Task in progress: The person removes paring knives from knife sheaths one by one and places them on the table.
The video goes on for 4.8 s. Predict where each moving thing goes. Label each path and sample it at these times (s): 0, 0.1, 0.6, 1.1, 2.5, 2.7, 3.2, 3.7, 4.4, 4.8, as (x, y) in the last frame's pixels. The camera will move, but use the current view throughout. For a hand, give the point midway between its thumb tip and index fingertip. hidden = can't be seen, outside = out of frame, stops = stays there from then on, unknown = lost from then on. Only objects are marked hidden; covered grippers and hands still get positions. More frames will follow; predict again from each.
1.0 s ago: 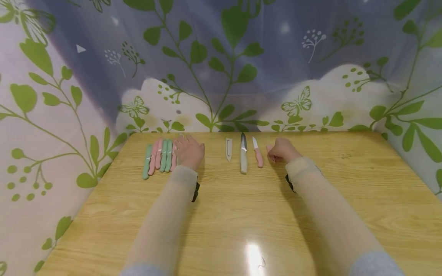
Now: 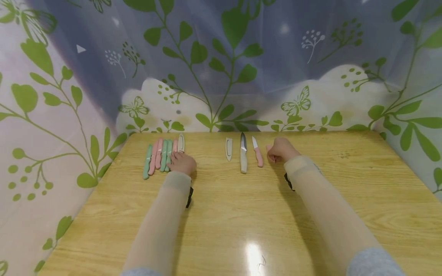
cream-handled knife: (181, 153) (181, 153) (184, 152) (194, 152) (245, 156) (250, 158) (251, 161) stops
cream knife sheath: (181, 143) (181, 143) (184, 143) (198, 142) (260, 153) (263, 156) (264, 161) (266, 163) stops
left hand: (187, 154) (186, 156) (190, 158) (193, 158) (241, 157) (247, 159) (252, 163) (254, 164) stops
right hand: (271, 156) (271, 157) (272, 156) (271, 155) (265, 147) (263, 149) (260, 158) (263, 164) stops

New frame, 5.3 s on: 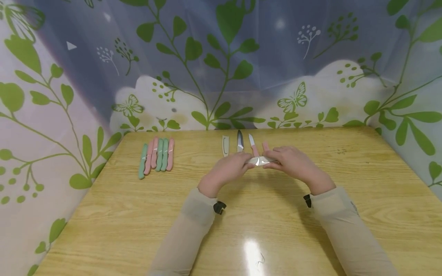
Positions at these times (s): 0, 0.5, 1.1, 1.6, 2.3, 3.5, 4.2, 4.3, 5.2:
cream knife sheath: (266, 161) (266, 161) (268, 161) (269, 160) (270, 161) (273, 160) (274, 159) stops

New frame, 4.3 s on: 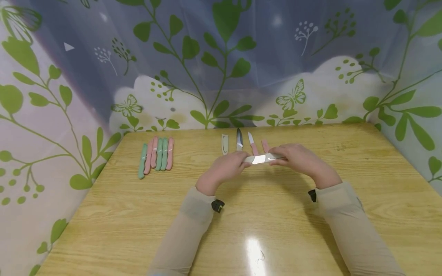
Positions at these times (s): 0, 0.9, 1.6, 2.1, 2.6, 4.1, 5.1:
cream knife sheath: (274, 157) (276, 157) (278, 156) (282, 155) (283, 155) (294, 150) (302, 145)
right hand: (267, 159) (269, 158) (271, 158) (273, 158) (274, 158) (285, 152) (298, 146)

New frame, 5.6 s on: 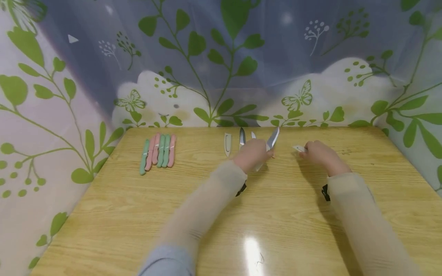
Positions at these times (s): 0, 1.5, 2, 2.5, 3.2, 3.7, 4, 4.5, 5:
cream-handled knife: (267, 150) (288, 150) (288, 150) stops
left hand: (266, 155) (282, 148) (281, 148) (248, 128) (195, 137) (185, 145) (185, 148) stops

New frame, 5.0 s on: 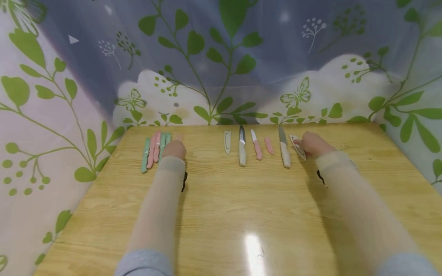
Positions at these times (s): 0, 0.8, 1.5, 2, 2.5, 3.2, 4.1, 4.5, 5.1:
pink paring knife: hidden (234, 147) (251, 159) (252, 160) (253, 163) (256, 164) stops
pink knife sheath: (180, 138) (247, 141) (262, 156) (261, 158) (262, 162) (265, 164) stops
left hand: (183, 146) (231, 153) (249, 163) (250, 165) (253, 167) (255, 169) stops
right hand: (295, 146) (275, 142) (261, 154) (259, 160) (258, 163) (260, 164) stops

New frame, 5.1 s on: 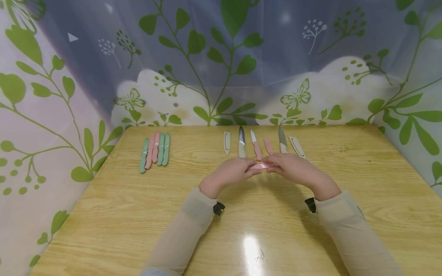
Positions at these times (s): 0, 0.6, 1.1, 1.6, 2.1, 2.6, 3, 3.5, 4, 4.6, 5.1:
pink knife sheath: (269, 165) (269, 165) (270, 164) (270, 164) (271, 164) (272, 165) (273, 164) (275, 163) (276, 163) stops
right hand: (262, 165) (263, 165) (264, 166) (264, 166) (265, 166) (266, 166) (267, 166) (268, 166) (270, 165) stops

